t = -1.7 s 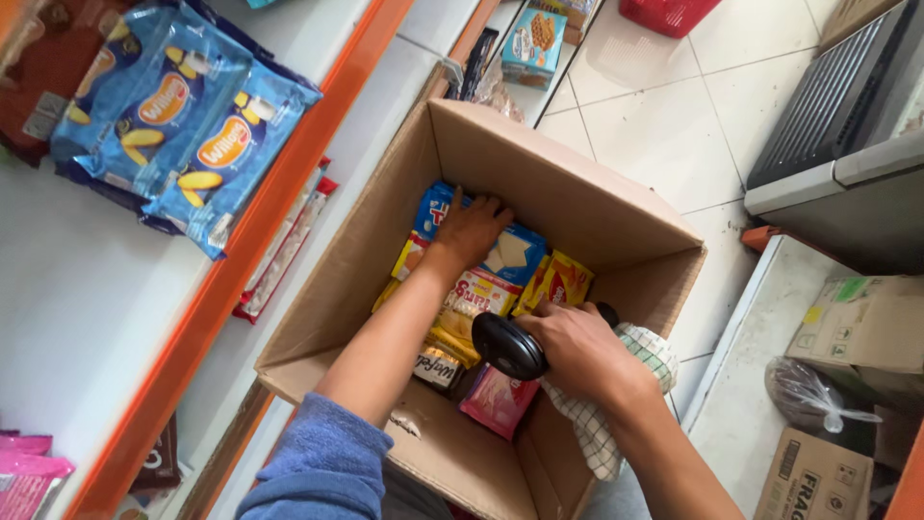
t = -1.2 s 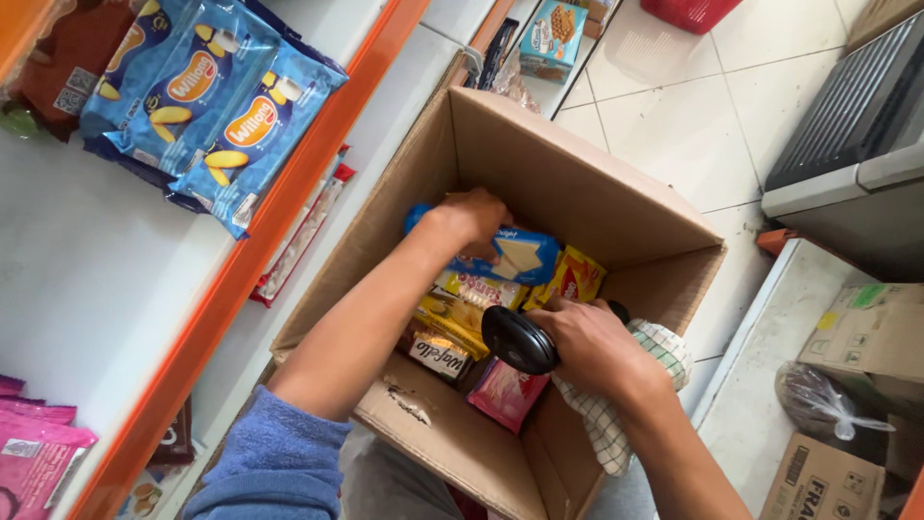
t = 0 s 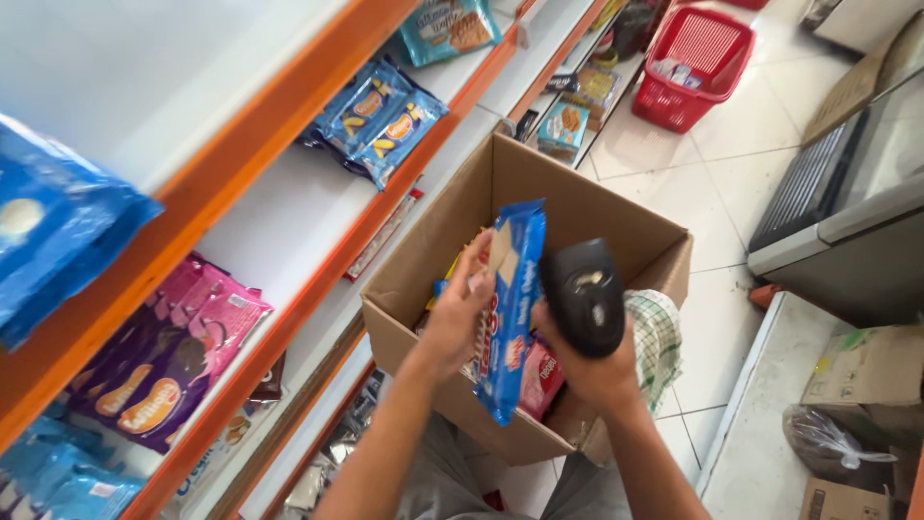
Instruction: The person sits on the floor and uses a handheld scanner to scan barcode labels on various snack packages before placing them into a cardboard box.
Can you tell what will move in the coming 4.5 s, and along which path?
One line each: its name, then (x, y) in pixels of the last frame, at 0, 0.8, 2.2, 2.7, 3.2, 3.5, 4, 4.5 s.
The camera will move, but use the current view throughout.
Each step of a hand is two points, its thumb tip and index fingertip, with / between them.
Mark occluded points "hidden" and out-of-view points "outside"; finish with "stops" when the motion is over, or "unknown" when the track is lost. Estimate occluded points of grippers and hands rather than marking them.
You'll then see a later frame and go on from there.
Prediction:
black handheld barcode scanner: (583, 298) (577, 360) (592, 373) (541, 425) (561, 413) (627, 352) (628, 413) (568, 424)
green and white checked cloth: (653, 344) (653, 344) (653, 344) (653, 344) (653, 344) (597, 332) (589, 352) (569, 328)
blue Tango vanilla wafer pack: (508, 309) (498, 379) (432, 427) (427, 410) (432, 396) (469, 398) (546, 395) (529, 438)
left hand: (484, 279)/(488, 246) (495, 376)/(495, 343) (453, 458)/(498, 366) (451, 435)/(485, 344) (459, 409)/(479, 328) (472, 392)/(468, 299) (530, 364)/(540, 330) (502, 382)/(533, 344)
right hand: (538, 315)/(545, 301) (528, 387)/(538, 383) (553, 396)/(561, 378) (523, 458)/(534, 434) (531, 451)/(542, 420) (601, 362)/(644, 337) (594, 415)/(602, 398) (549, 435)/(568, 389)

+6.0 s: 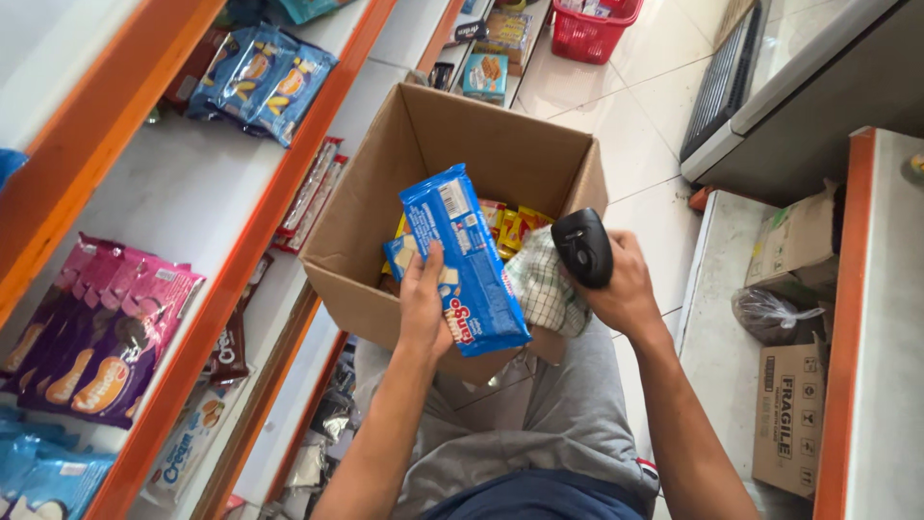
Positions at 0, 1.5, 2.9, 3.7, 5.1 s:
black handheld barcode scanner: (582, 248) (154, 41) (197, 143) (487, 220) (508, 152)
blue Tango vanilla wafer pack: (463, 261) (98, 150) outside stops
blue Tango vanilla wafer pack: (401, 256) (401, 256) (401, 256) (450, 247) (443, 222)
left hand: (434, 245)/(447, 236) (100, 318)/(1, 287) (209, 293)/(193, 281) (453, 252)/(446, 225) (441, 226)/(432, 187)
right hand: (561, 272)/(573, 254) (119, 116)/(106, 85) (168, 214)/(144, 156) (510, 239)/(500, 222) (482, 186)/(490, 178)

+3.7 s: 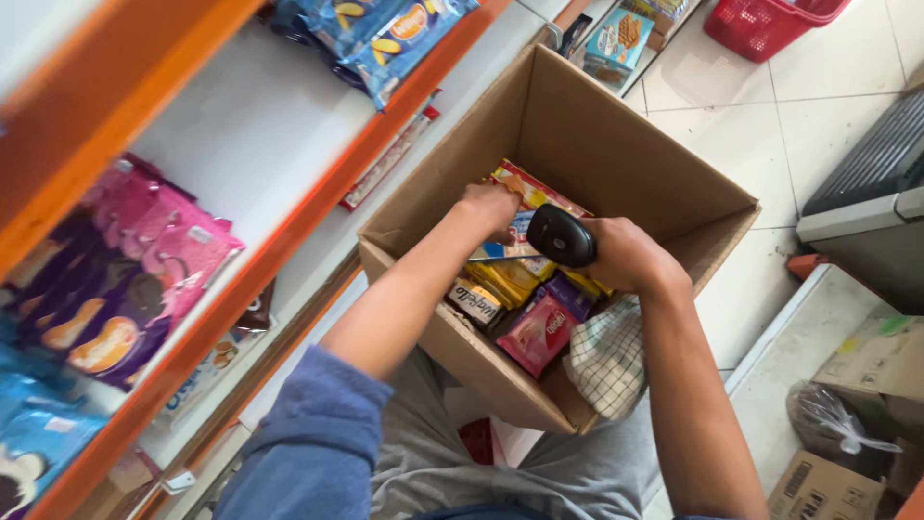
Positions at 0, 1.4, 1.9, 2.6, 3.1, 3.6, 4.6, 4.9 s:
black handheld barcode scanner: (560, 235) (636, 200) (611, 297) (610, 326) (507, 390) (548, 367) outside outside
blue Tango vanilla wafer pack: (505, 241) (519, 246) (498, 322) (409, 302) (358, 299) (370, 338) outside hidden
left hand: (506, 246)/(508, 211) (515, 251)/(517, 188) (490, 317)/(499, 286) (452, 326)/(441, 295) (429, 316)/(419, 287) (431, 325)/(410, 298) outside outside
right hand: (579, 267)/(574, 242) (586, 229)/(598, 220) (545, 315)/(565, 298) (538, 335)/(559, 315) (460, 416)/(474, 405) (484, 392)/(493, 374) (53, 85)/outside outside

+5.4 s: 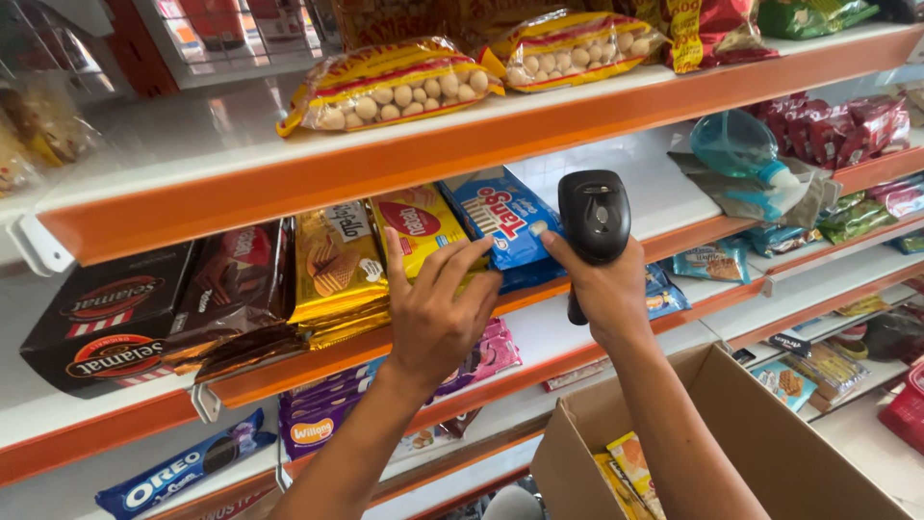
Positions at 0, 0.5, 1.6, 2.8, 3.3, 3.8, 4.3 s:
black handheld barcode scanner: (593, 218) (645, 263) (684, 505) (676, 510) (704, 462) (786, 489) outside
yellow Tango cheese wafer pack: (635, 472) (635, 472) (635, 472) (622, 463) (654, 442) (688, 434) (678, 456)
left hand: (494, 283)/(492, 279) (538, 314)/(530, 318) (648, 452)/(664, 450) (628, 462)/(611, 452) (669, 447)/(669, 438) (655, 438)/(682, 428) (650, 492)/(650, 446)
right hand: (545, 243)/(559, 245) (594, 276)/(598, 252) outside/(696, 502) outside/(683, 498) (711, 502)/(708, 463) (768, 499)/(752, 485) outside/(728, 519)

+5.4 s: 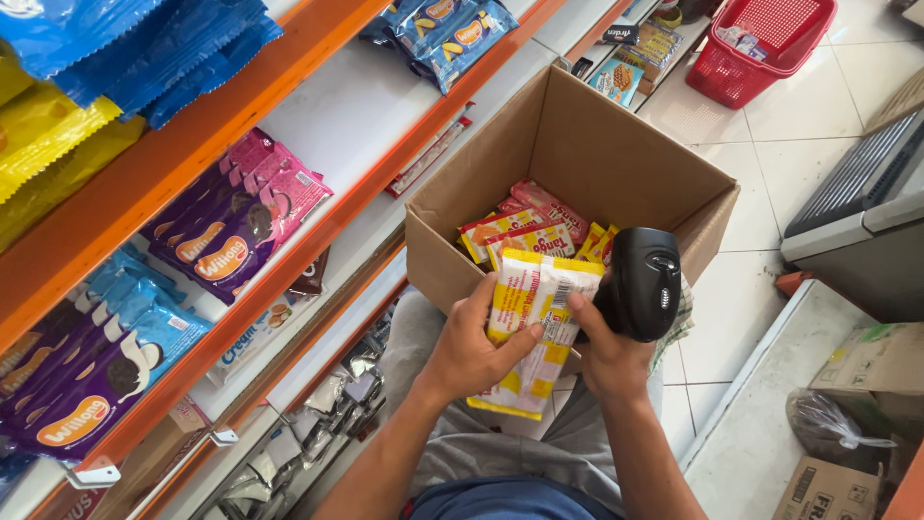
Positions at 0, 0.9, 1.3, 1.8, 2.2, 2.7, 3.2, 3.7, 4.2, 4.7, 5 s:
black handheld barcode scanner: (642, 283) (613, 278) (609, 275) (578, 276) (603, 264) (480, 300) (551, 247) (600, 201) (564, 80) outside outside
yellow Tango cheese wafer pack: (534, 332) (517, 352) (515, 354) (495, 329) (459, 250) (456, 224) (443, 242) (487, 203) (430, 86) outside outside
left hand: (541, 328)/(527, 288) (531, 330)/(511, 286) (530, 329)/(509, 290) (492, 299)/(491, 284) (378, 249)/(381, 253) (384, 247)/(389, 249) (439, 282)/(436, 283) (499, 317)/(511, 318) (439, 208)/(462, 192) (387, 111)/(389, 72) (389, 118)/(379, 68)
right hand: (573, 300)/(595, 273) (556, 298)/(575, 275) (550, 296)/(573, 277) (522, 319)/(537, 295) (542, 289)/(556, 269) (440, 336)/(438, 328) (518, 272)/(511, 238) (554, 258)/(542, 194) (536, 130)/(508, 87) (442, 38)/outside (404, 27)/outside

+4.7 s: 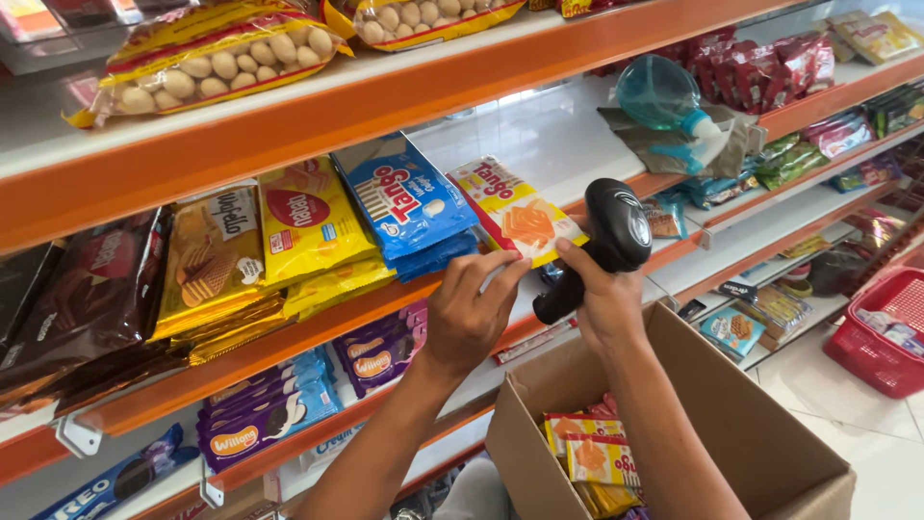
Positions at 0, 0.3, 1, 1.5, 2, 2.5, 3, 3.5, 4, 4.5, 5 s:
black handheld barcode scanner: (615, 227) (597, 218) (614, 273) (648, 413) (654, 429) (659, 413) (706, 413) outside (631, 490) (711, 475) (620, 501)
green and white checked cloth: (688, 511) (688, 511) (688, 511) (688, 511) (688, 511) (688, 511) (688, 511) outside (686, 423) (678, 421) (595, 450)
yellow Tango cheese wafer pack: (515, 209) (500, 198) (492, 184) stops
yellow Tango cheese wafer pack: (603, 462) (603, 462) (603, 462) (603, 462) (603, 462) (599, 426) (638, 404) (638, 443) (654, 399) (620, 445) (608, 401)
left hand: (513, 281)/(523, 262) (513, 285)/(518, 257) (550, 335)/(548, 326) (589, 406)/(580, 392) (584, 435)/(571, 420) (596, 426)/(585, 413) (620, 414)/(614, 397) (626, 440)/(632, 421) (599, 435)/(627, 422) (601, 465)/(597, 414) (553, 441)/(581, 420)
right hand: (561, 248)/(580, 216) (539, 236)/(563, 215) (585, 287)/(592, 270) (669, 443)/(654, 411) (680, 462)/(660, 428) (680, 446)/(666, 414) (709, 441)/(723, 416) outside (624, 488)/(667, 456) (660, 464)/(685, 455) (598, 497)/(618, 460)

